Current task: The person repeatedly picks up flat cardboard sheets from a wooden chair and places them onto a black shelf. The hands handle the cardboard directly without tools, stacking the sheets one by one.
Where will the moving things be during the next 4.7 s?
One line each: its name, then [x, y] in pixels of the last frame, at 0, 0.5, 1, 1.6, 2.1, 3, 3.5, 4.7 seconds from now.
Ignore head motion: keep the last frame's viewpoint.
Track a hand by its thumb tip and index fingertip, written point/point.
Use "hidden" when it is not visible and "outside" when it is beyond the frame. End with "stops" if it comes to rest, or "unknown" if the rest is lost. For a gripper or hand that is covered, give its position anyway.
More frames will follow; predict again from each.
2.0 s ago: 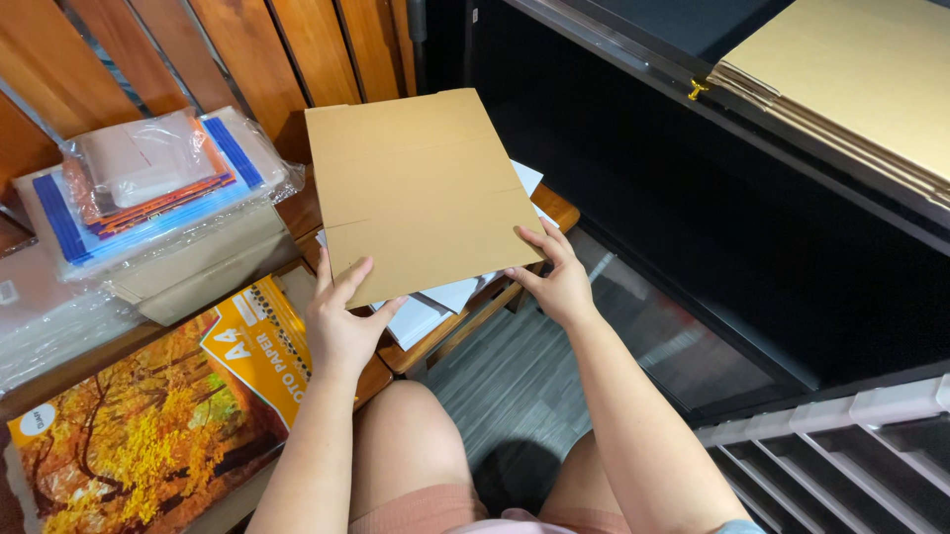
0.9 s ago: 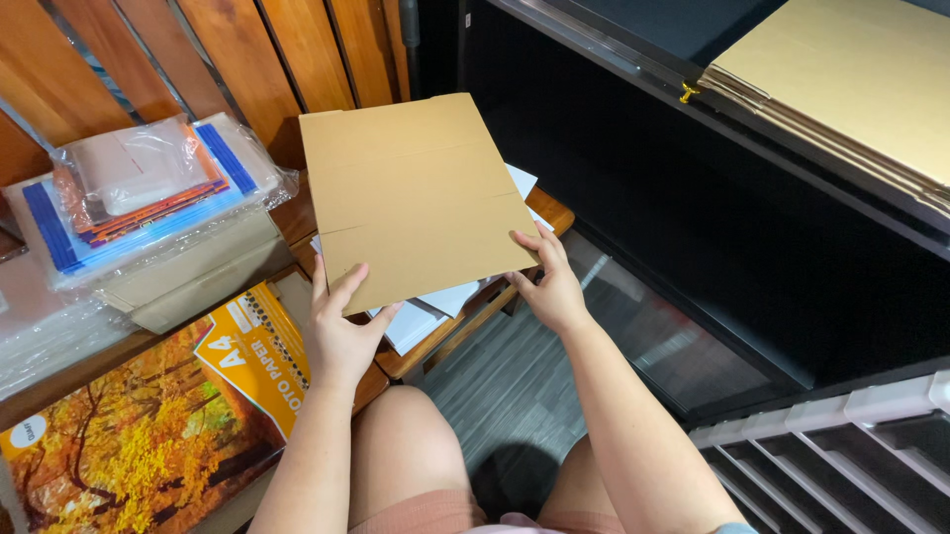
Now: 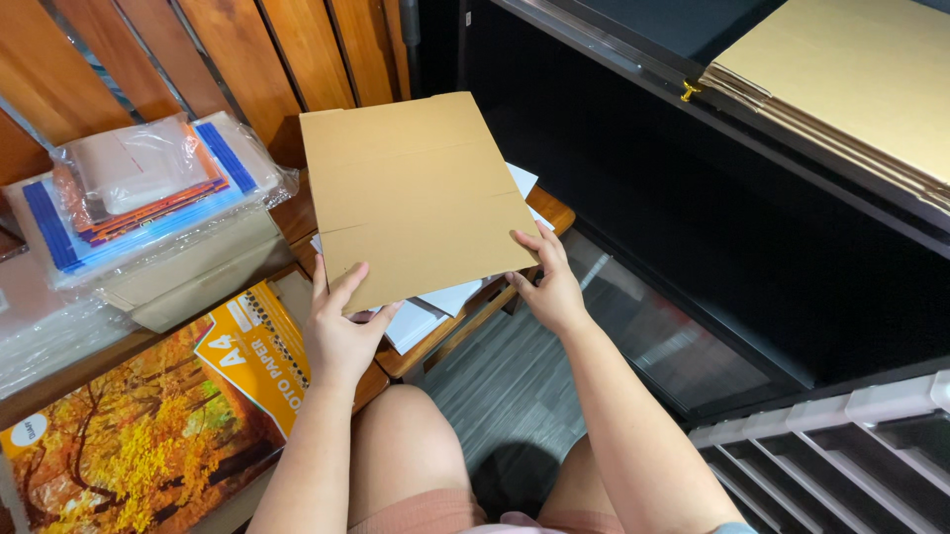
flat brown cardboard sheet: [414, 197] [414, 197] [413, 198] [420, 199] [451, 187] [800, 78] [931, 92] [940, 74]
left hand: [396, 304]/[362, 265] [397, 302]/[364, 264] [397, 302]/[362, 262] [403, 309]/[366, 268] [407, 308]/[371, 268] [674, 189]/[659, 131] [759, 131]/[741, 95] [786, 90]/[758, 53]
right hand: [510, 275]/[516, 234] [509, 276]/[516, 233] [505, 273]/[517, 235] [519, 274]/[532, 233] [573, 270]/[595, 222] [891, 233]/outside outside outside

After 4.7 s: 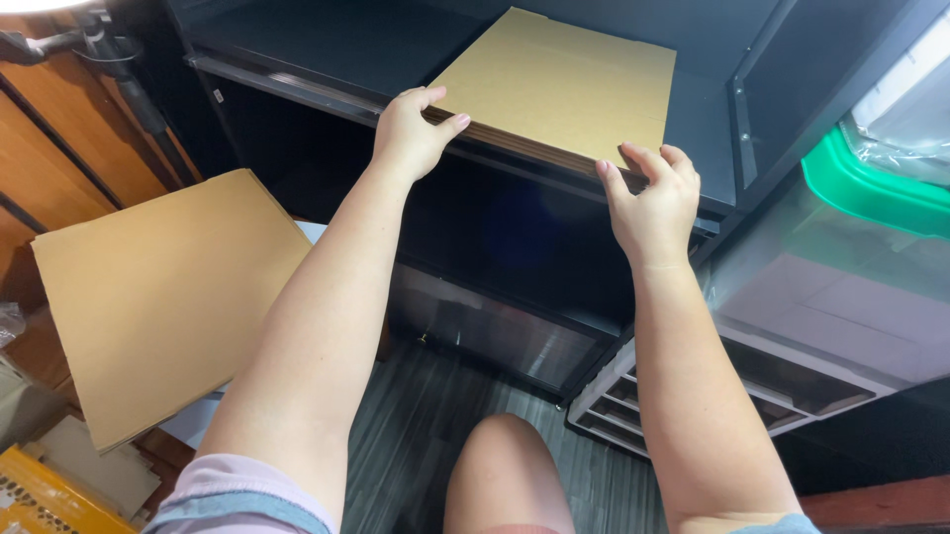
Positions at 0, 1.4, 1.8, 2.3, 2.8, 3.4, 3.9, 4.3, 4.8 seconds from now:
flat brown cardboard sheet: [561, 86] [444, 95] stops
flat brown cardboard sheet: [166, 297] [166, 297] [152, 298] stops
left hand: [465, 117]/[441, 91] [200, 324]/[154, 303] [174, 394]/[124, 371] [189, 417]/[119, 381] [171, 413]/[124, 384] [158, 418]/[118, 383] [161, 415]/[117, 384] [156, 417]/[116, 384] [154, 420]/[115, 384]
right hand: [604, 165]/[620, 150] [341, 281]/[337, 263] [280, 336]/[289, 285] [290, 354]/[291, 290] [296, 339]/[295, 290] stops

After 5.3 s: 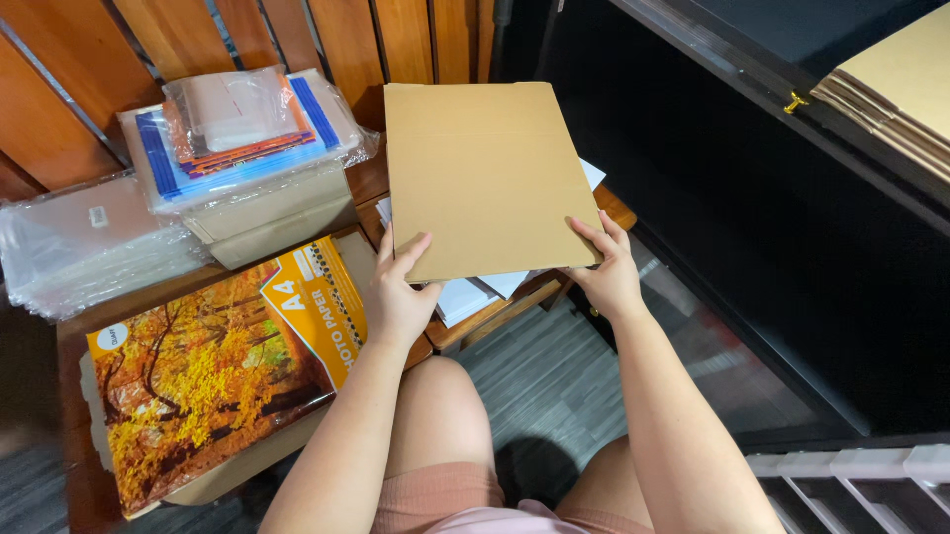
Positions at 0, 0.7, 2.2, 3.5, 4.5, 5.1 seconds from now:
flat brown cardboard sheet: [485, 178] [485, 179] [507, 152] outside outside outside
left hand: [436, 276]/[428, 236] [438, 275]/[428, 238] [467, 266]/[429, 212] [863, 136]/[843, 71] [888, 125]/[863, 72] [918, 112]/[893, 67]
right hand: [553, 264]/[575, 219] [554, 264]/[575, 221] [605, 256]/[636, 197] outside outside outside

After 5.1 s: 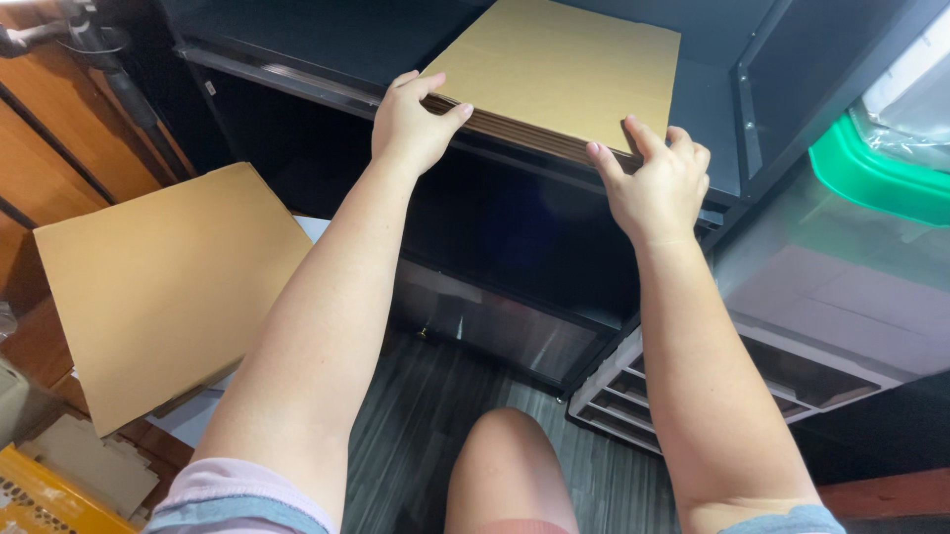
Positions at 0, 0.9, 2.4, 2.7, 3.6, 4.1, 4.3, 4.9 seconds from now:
flat brown cardboard sheet: [561, 71] [529, 73] stops
left hand: [467, 107]/[441, 78] [370, 271]/[332, 223] [173, 401]/[125, 374] stops
right hand: [592, 144]/[625, 124] [464, 206]/[471, 183] [292, 341]/[292, 283] [290, 336]/[296, 283] stops

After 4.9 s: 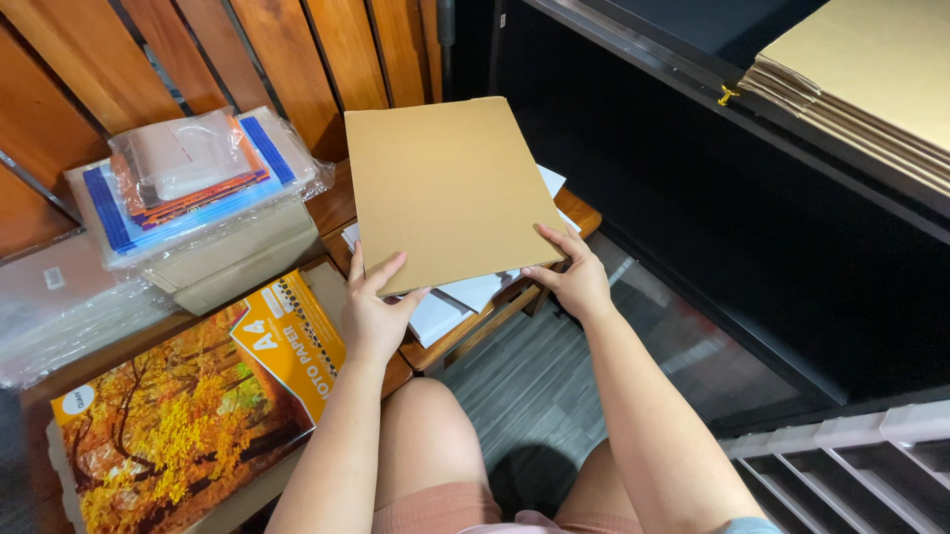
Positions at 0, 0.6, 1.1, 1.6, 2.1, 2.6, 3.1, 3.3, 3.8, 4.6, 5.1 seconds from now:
flat brown cardboard sheet: [448, 191] [448, 192] [448, 193] [455, 191] [488, 162] [619, 86] [846, 36] [930, 44] outside outside outside
left hand: [424, 290]/[401, 255] [423, 292]/[400, 258] [421, 291]/[397, 255] [421, 284]/[397, 250] [440, 262]/[411, 223] [552, 206]/[523, 156] [748, 122]/[742, 72] [792, 112]/[783, 61] [818, 123]/[818, 84] [829, 88]/[813, 55] [835, 83]/[822, 50]
right hand: [520, 271]/[541, 225] [523, 272]/[542, 226] [524, 272]/[543, 226] [544, 260]/[565, 218] [606, 235]/[637, 187] [798, 191]/[865, 133] outside outside outside outside outside

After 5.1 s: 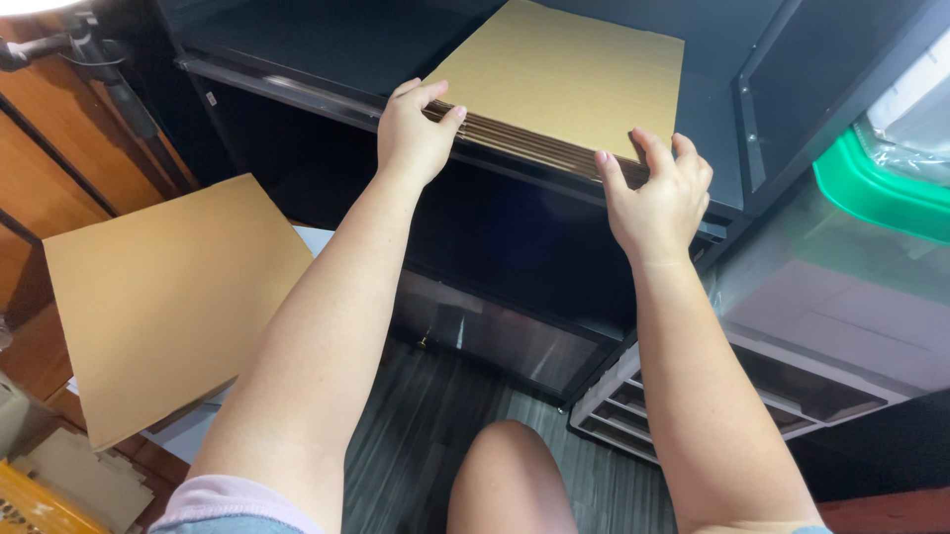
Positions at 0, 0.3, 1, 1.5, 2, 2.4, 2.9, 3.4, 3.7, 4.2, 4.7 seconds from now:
flat brown cardboard sheet: [564, 77] [542, 84] stops
left hand: [460, 110]/[445, 84] [439, 117]/[414, 77] [230, 370]/[204, 346] [166, 422]/[121, 392] [161, 427]/[121, 396] [159, 426]/[118, 398] [153, 429]/[115, 399] stops
right hand: [600, 155]/[631, 137] [616, 152]/[663, 122] [358, 294]/[358, 272] [289, 352]/[285, 306] stops

